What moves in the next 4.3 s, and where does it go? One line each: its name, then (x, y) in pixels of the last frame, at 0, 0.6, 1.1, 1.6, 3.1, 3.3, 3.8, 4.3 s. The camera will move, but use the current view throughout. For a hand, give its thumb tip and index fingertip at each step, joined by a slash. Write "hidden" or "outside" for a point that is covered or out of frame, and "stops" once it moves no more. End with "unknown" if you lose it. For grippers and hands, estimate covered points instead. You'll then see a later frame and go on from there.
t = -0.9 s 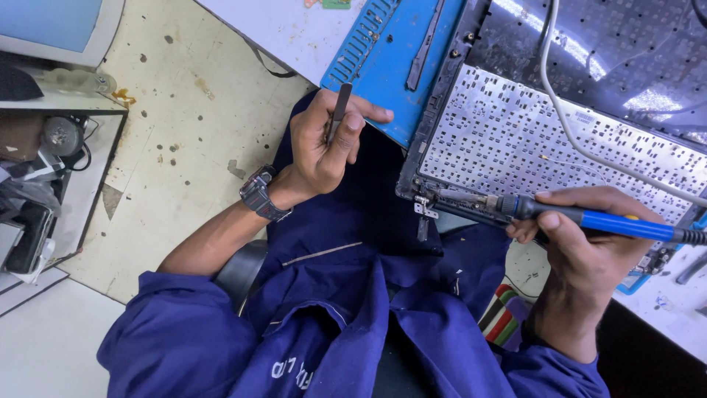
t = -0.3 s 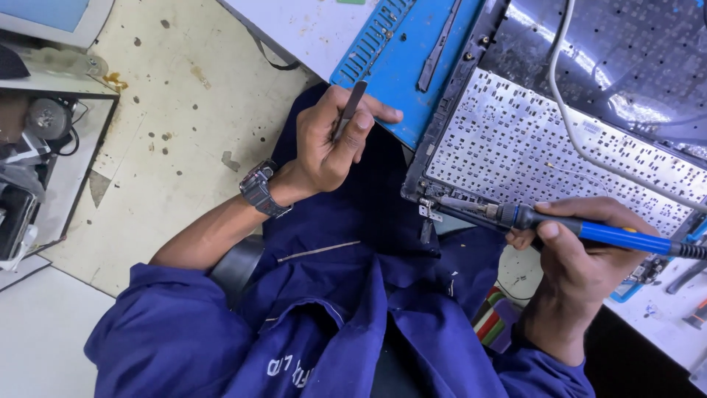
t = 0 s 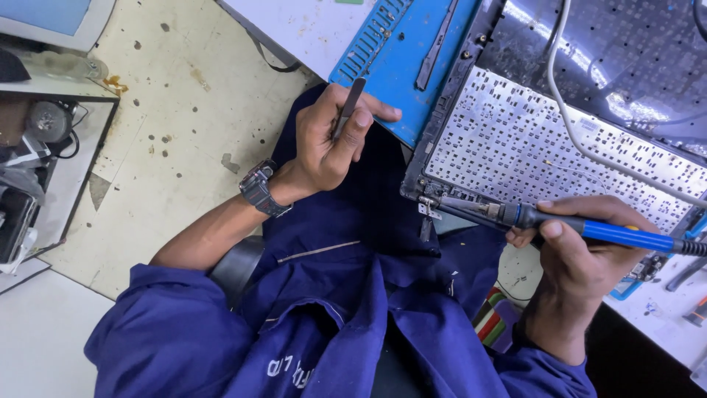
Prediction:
right hand: (544, 216)/(557, 205) (534, 218)/(547, 206) (533, 220)/(546, 207) (536, 218)/(548, 208) (539, 214)/(545, 200) stops

